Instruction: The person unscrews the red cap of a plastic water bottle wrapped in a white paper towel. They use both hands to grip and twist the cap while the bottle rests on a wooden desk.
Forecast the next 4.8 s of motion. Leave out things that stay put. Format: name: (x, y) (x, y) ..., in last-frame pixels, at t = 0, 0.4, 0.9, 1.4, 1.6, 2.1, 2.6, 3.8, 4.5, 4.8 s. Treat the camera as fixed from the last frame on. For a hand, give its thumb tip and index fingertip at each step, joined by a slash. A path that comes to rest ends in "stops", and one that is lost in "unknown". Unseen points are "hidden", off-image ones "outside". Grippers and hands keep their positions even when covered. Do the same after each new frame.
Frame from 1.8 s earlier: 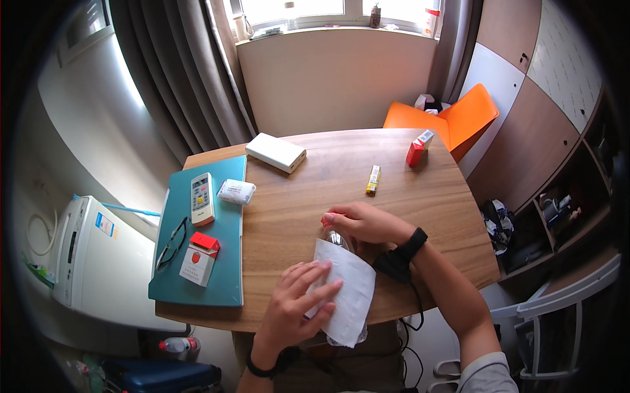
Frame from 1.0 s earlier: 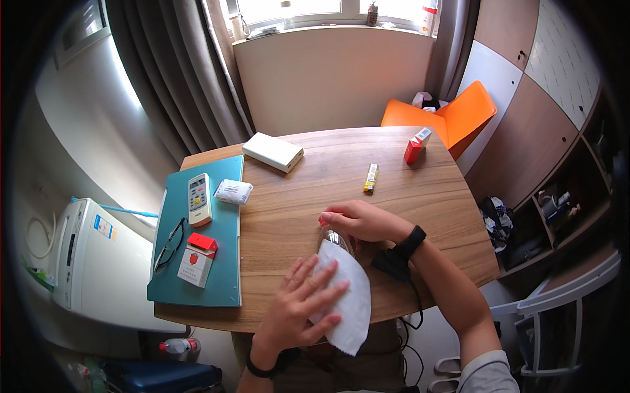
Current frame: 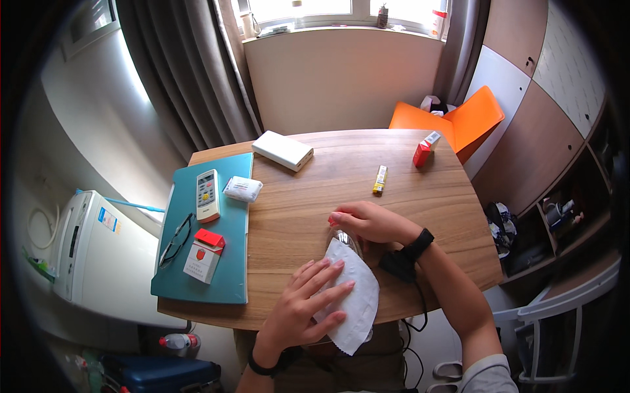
left hand: (344, 313)/(352, 284) (346, 313)/(353, 283) (343, 309)/(348, 279) (342, 307)/(346, 277) (338, 300)/(340, 270) (334, 300)/(340, 270) (347, 316)/(352, 284) (342, 306)/(347, 279) stops

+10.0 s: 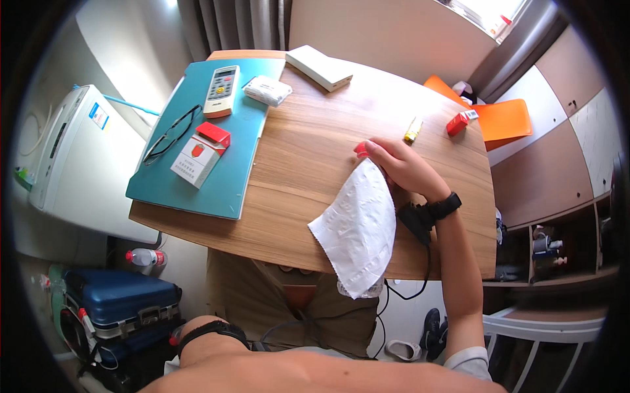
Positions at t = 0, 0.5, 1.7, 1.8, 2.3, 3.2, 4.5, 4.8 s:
white paper towel: (357, 227) (357, 227) (361, 232) (358, 232) (357, 245) (360, 230) stops

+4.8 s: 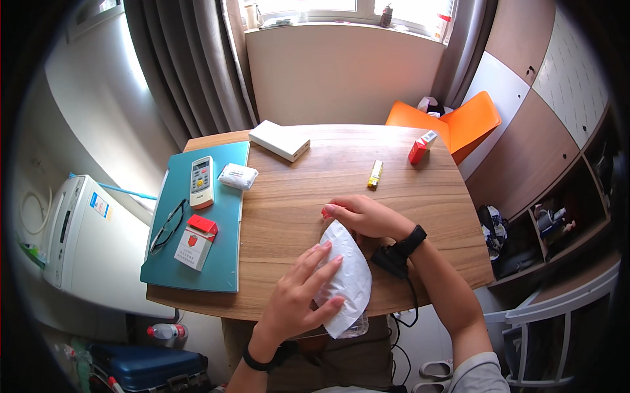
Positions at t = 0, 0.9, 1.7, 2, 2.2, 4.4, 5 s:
white paper towel: (343, 278) hidden hidden (341, 265) (341, 272) (344, 281) (342, 281)

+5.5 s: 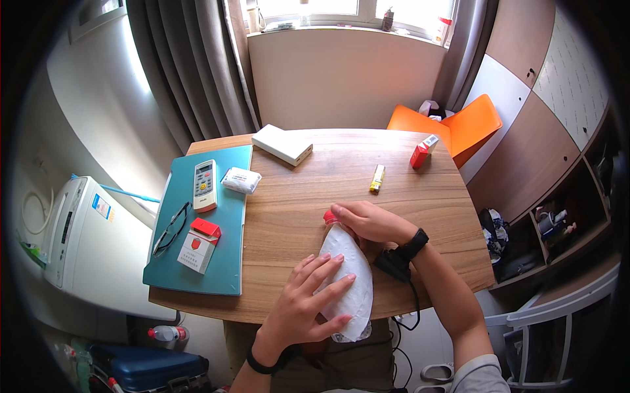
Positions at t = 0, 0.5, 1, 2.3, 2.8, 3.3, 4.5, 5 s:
left hand: (351, 317)/(352, 279) (344, 320)/(353, 290) (338, 307)/(352, 287) (343, 301)/(348, 275) (341, 300)/(346, 275) (341, 301)/(348, 276) (343, 304)/(351, 281) (346, 308)/(352, 285)

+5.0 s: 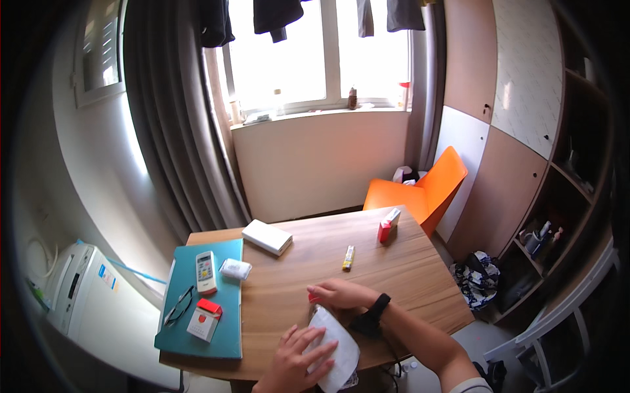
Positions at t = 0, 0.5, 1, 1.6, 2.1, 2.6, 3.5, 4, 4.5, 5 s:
white paper towel: (333, 349) (336, 355) (340, 360) (334, 349) (335, 350) (337, 363) (334, 349) (336, 347) (333, 341) (336, 350)
left hand: (332, 363)/(335, 344) (342, 364)/(345, 339) (345, 370)/(347, 346) (342, 360)/(342, 336) (342, 362)/(341, 338) (342, 376)/(344, 352) (337, 357)/(337, 332) (340, 357)/(340, 332) (333, 353)/(333, 325) (342, 366)/(343, 337)

